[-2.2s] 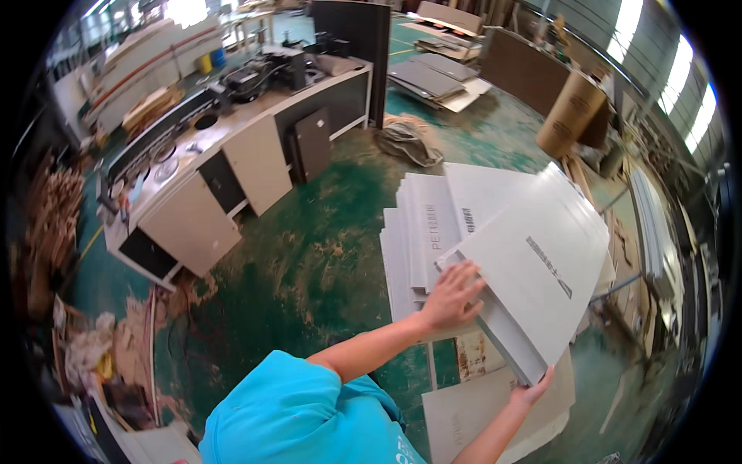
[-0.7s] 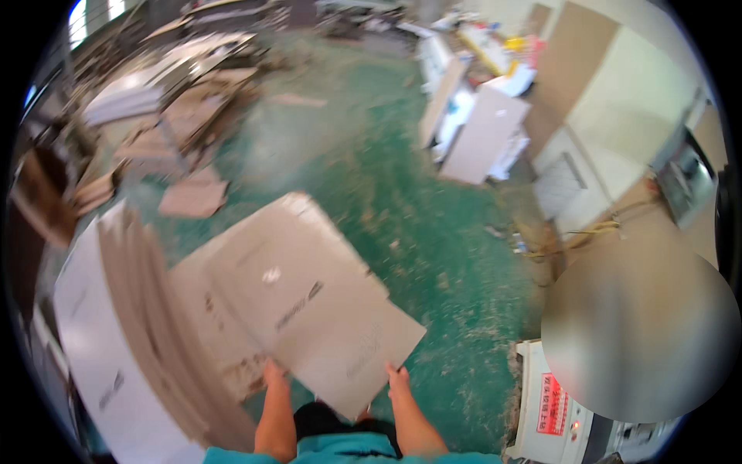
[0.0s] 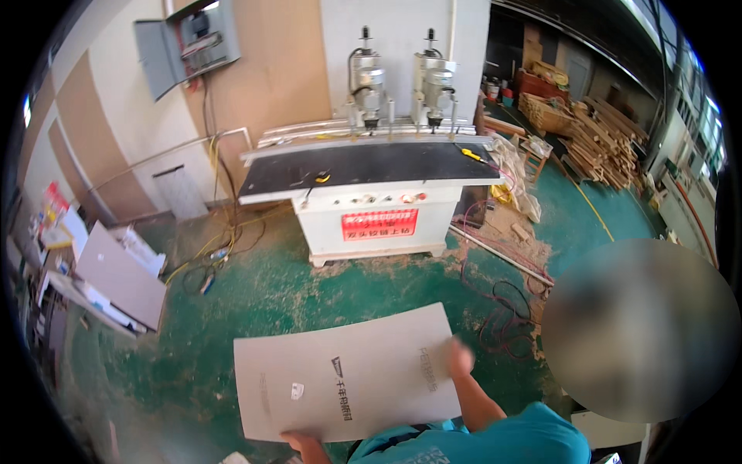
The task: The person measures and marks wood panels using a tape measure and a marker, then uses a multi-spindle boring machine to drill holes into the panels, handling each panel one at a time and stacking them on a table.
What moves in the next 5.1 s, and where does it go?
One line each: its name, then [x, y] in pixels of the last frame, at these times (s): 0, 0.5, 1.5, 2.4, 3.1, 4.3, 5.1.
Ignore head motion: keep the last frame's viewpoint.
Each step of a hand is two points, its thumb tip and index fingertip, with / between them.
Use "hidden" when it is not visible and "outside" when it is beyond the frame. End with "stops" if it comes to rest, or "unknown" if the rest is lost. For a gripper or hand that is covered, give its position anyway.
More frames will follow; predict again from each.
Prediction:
light grey PET panel with printed logo: [342, 378] [404, 270] [392, 189] [412, 188] [417, 177] stops
yellow air blow gun with pink hose: [468, 153] [468, 153] [464, 142] [477, 163] [402, 141] [484, 165] [393, 148]
left hand: [280, 428]/[291, 421] [332, 275]/[340, 272] [383, 204]/[378, 211] [398, 203]/[389, 212] [352, 202]/[345, 203] [452, 200]/[447, 186] [397, 172]/[390, 177]
right hand: [451, 341]/[452, 349] [505, 295]/[502, 301] [469, 164]/[464, 153] [480, 182]/[482, 186] [401, 167]/[406, 170] [473, 187]/[478, 188] [451, 101]/[455, 98]

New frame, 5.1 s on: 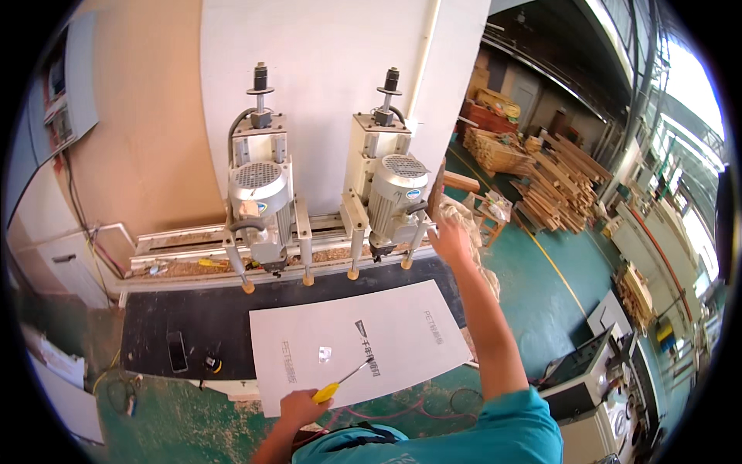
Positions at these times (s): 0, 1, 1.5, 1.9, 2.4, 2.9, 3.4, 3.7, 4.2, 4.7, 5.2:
yellow air blow gun with pink hose: [327, 392] [349, 359] [347, 362] [304, 382] [203, 405] [203, 414] [222, 425] [235, 434] outside outside outside
small grey metal blade: hidden [432, 292] [428, 284] [410, 294] [338, 306] [259, 312] hidden hidden hidden hidden [317, 372]
left hand: [337, 403]/[325, 400] [360, 361]/[347, 365] [359, 362]/[348, 367] [314, 380]/[305, 384] [212, 403]/[211, 410] [212, 410]/[213, 417] [229, 419]/[230, 423] [241, 427]/[241, 430] [241, 460]/[245, 463] outside outside
right hand: [432, 232]/[438, 223] [437, 295]/[436, 297] [430, 287]/[430, 287] [406, 292]/[408, 291] [230, 324]/[230, 325] [260, 313]/[261, 312] [258, 337]/[258, 337] [266, 388]/[264, 386] [296, 448]/[300, 447] [312, 350]/[314, 348] [323, 380]/[323, 379]

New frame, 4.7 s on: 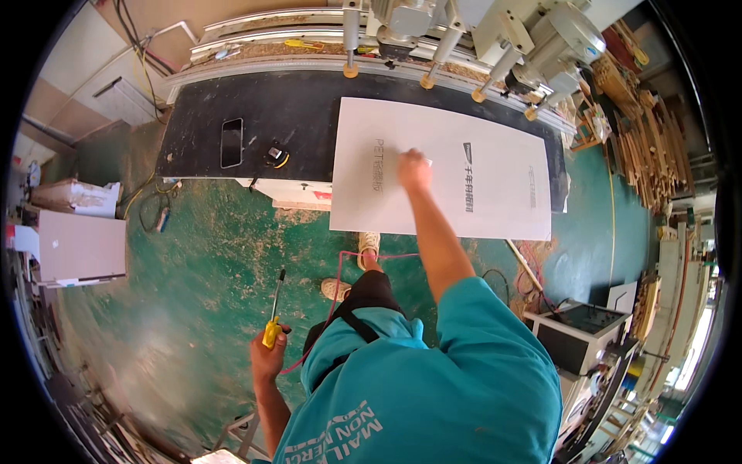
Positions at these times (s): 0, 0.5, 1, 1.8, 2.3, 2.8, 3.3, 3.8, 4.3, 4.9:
yellow air blow gun with pink hose: [271, 333] [304, 303] [429, 263] [470, 241] [477, 229] [474, 219] [424, 240] [436, 230] [434, 239] [368, 240]
small grey metal blade: hidden [406, 190] hidden hidden [541, 143] [543, 189] [541, 239] [496, 222] [564, 250] [534, 229]
left hand: [284, 327]/[285, 328] [320, 310]/[305, 316] [439, 270]/[431, 272] [481, 242]/[470, 253] [487, 232]/[474, 240] [487, 228]/[471, 231] [436, 250]/[419, 248] [448, 238]/[431, 239] [446, 248]/[429, 250] [379, 250]/[362, 250]
right hand: [405, 163]/[407, 162] [410, 202]/[408, 201] [505, 157]/[503, 156] [537, 157]/[535, 154] [541, 155]/[540, 152] [542, 302]/[540, 302] [543, 244]/[542, 242] [500, 239]/[499, 232] [559, 254]/[558, 253] [528, 238]/[528, 236]

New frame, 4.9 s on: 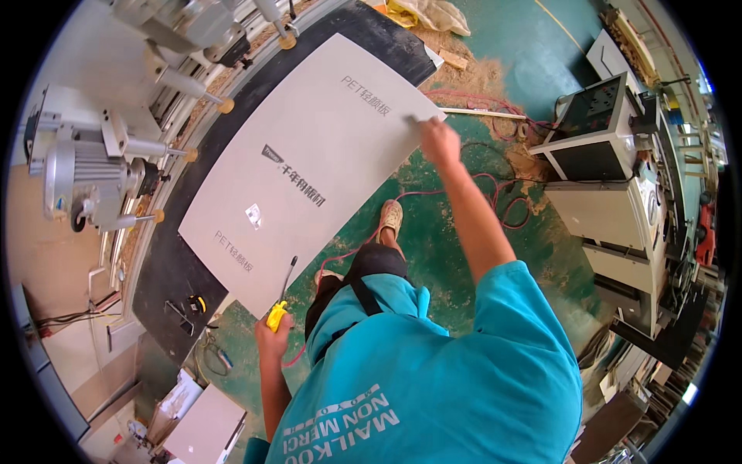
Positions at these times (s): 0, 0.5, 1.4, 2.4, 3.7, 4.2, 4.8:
yellow air blow gun with pink hose: [277, 314] [260, 356] [258, 396] [228, 347] [319, 318] [312, 355] [382, 269]
small grey metal blade: [415, 122] [365, 166] [277, 251] [57, 198] hidden hidden hidden
left hand: [288, 316]/[284, 320] [269, 358]/[269, 360] [262, 397]/[263, 395] [232, 344]/[234, 342] [277, 244]/[271, 220] stops
right hand: [417, 137]/[417, 135] [312, 247]/[311, 244] [278, 264]/[280, 259] [61, 189]/[62, 187] [310, 325]/[321, 305] [319, 351]/[325, 329] [380, 289]/[396, 264]

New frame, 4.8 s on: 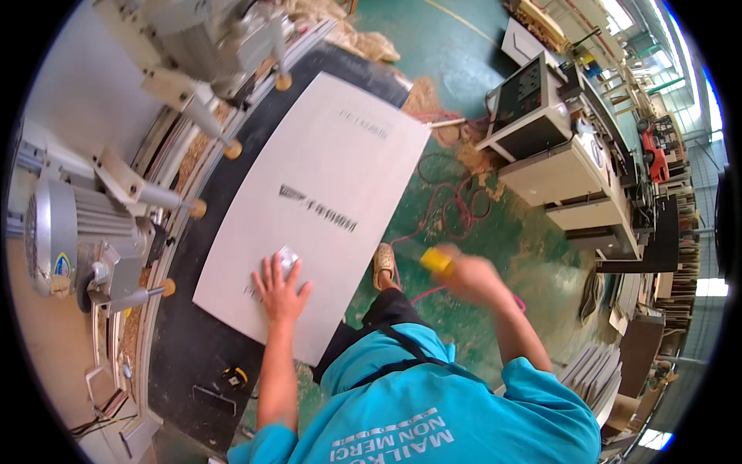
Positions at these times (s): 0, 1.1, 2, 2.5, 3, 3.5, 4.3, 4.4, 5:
light grey PET panel with printed logo: [311, 209] [311, 209] [321, 201] [276, 182] [234, 178] [266, 194] [301, 241] [302, 240] [270, 218]
yellow air blow gun with pink hose: [436, 261] [467, 185] [504, 226] [517, 168] [451, 180] [405, 171] [411, 180] [410, 178] [390, 153]
left hand: [306, 284]/[296, 262] [351, 216]/[343, 198] [379, 241]/[379, 215] [282, 243]/[276, 210] [223, 148]/[189, 174] [238, 139]/[210, 189] [251, 229]/[232, 224] [254, 240]/[236, 234] [264, 346]/[268, 341]
right hand: [442, 277]/[445, 253] [472, 193]/[467, 185] [498, 237]/[498, 227] [529, 171]/[511, 163] [457, 185]/[449, 184] [409, 154]/[394, 160] [395, 180]/[393, 177] [395, 181]/[394, 175] [382, 161]/[385, 161]

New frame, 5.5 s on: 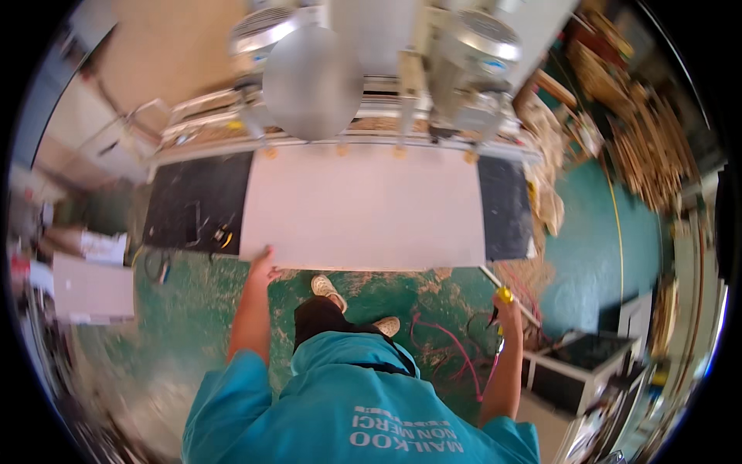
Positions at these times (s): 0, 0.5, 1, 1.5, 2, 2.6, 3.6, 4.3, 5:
yellow air blow gun with pink hose: [504, 296] [293, 264] [244, 246] [251, 248] [266, 242] [278, 224] [230, 255] [161, 305] [173, 322]
small grey metal blade: hidden hidden [263, 42] [409, 198] [484, 167] [461, 170] [473, 254] hidden hidden
left hand: [270, 245]/[276, 253] [310, 285]/[307, 266] [253, 249]/[253, 240] [263, 252]/[263, 246] [278, 250]/[279, 242] [291, 233]/[291, 226] [242, 262]/[243, 254] [170, 305]/[169, 299] [183, 319]/[182, 315]
right hand: [487, 299]/[486, 306] [275, 274]/[293, 256] [265, 45]/[279, 17] [405, 205]/[406, 202] [486, 173]/[481, 176] [467, 175]/[466, 177] [475, 264]/[473, 259] [246, 256]/[246, 252] [270, 181]/[268, 180]

